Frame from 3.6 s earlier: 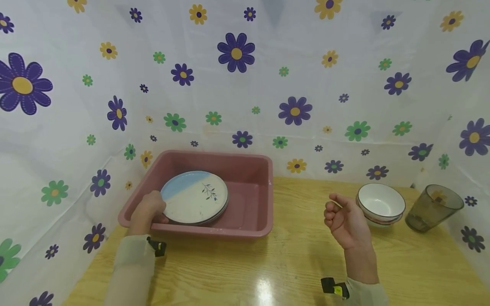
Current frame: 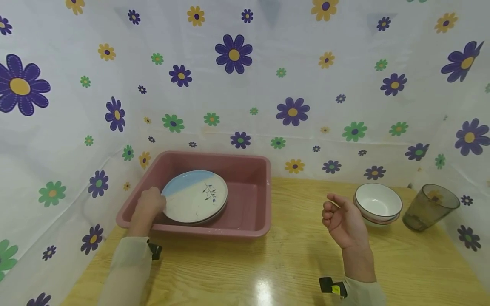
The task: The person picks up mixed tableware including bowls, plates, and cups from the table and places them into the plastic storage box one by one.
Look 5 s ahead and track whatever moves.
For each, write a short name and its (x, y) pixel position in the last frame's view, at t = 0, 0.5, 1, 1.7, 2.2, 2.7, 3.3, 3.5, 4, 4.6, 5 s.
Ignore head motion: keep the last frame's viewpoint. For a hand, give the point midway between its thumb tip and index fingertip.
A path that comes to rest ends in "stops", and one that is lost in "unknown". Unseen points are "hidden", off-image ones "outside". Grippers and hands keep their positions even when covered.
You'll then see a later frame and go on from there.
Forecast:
left hand: (158, 197) (160, 194) (171, 182) (199, 180) (221, 188) unknown
right hand: (319, 193) (320, 193) (319, 193) (309, 190) (307, 189) (304, 192) (303, 195) (307, 192) (334, 191) (372, 196) (384, 196)

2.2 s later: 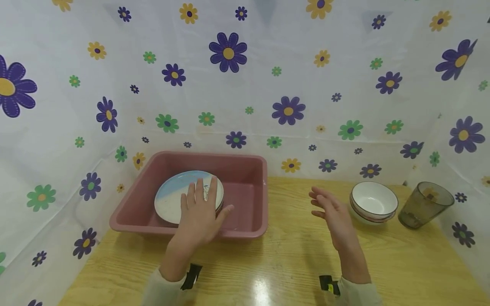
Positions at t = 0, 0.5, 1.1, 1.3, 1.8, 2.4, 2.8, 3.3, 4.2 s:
right hand: (303, 188) (300, 191) (299, 195) (303, 192) (330, 190) (368, 195) (380, 195) (383, 195) (377, 193)

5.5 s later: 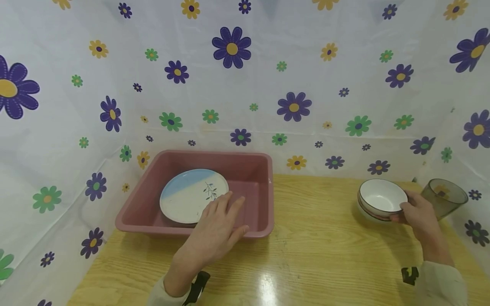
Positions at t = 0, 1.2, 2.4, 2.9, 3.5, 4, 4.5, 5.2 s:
white bowl with dark rim: (383, 197) (385, 193) (374, 191) (367, 189) (360, 190) (354, 190) (350, 189) (334, 194)
right hand: (385, 194) (387, 194) (376, 193) (369, 191) (362, 190) (355, 189) (353, 188) (340, 189)

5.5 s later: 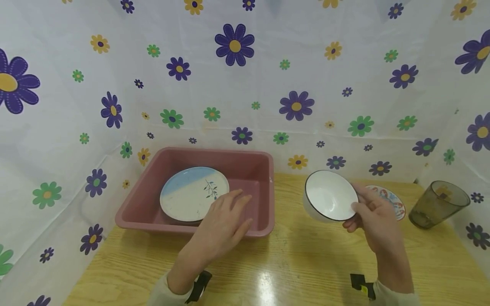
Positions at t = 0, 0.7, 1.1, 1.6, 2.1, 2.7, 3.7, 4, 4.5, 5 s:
white bowl with dark rim: (331, 197) (318, 207) (312, 211) (303, 222) (298, 230) (299, 231) (296, 225) (292, 225) (275, 208) (251, 187)
left hand: (243, 205) (254, 212) (260, 213) (263, 210) (265, 210) (267, 213) (266, 210) (264, 211) (248, 199) (224, 184)
right hand: (337, 190) (324, 194) (318, 197) (309, 202) (304, 206) (304, 207) (304, 203) (300, 203) (305, 198) (307, 201)

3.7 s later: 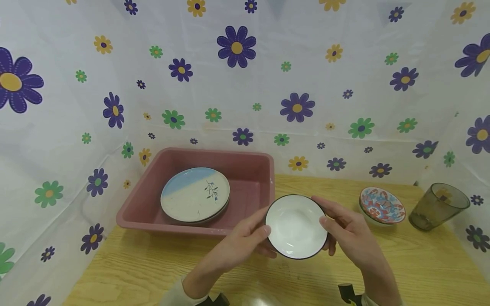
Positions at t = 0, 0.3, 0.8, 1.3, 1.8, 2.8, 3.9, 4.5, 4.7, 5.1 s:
white bowl with dark rim: (296, 226) (292, 226) (276, 209) (251, 188) (242, 180) (242, 184) (248, 186) stops
left hand: (267, 210) (264, 211) (249, 199) (225, 185) (219, 178) (221, 180) (225, 181) stops
right hand: (304, 204) (301, 204) (305, 199) (308, 202) (308, 213) (304, 220) stops

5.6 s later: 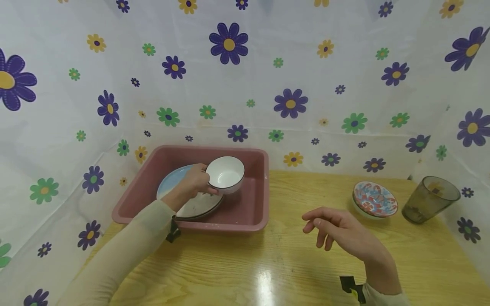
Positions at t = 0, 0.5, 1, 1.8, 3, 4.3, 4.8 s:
white bowl with dark rim: (225, 174) (206, 172) (197, 175) (190, 179) stops
left hand: (206, 175) (187, 173) (176, 176) (170, 180) (159, 158) (194, 176) (202, 181)

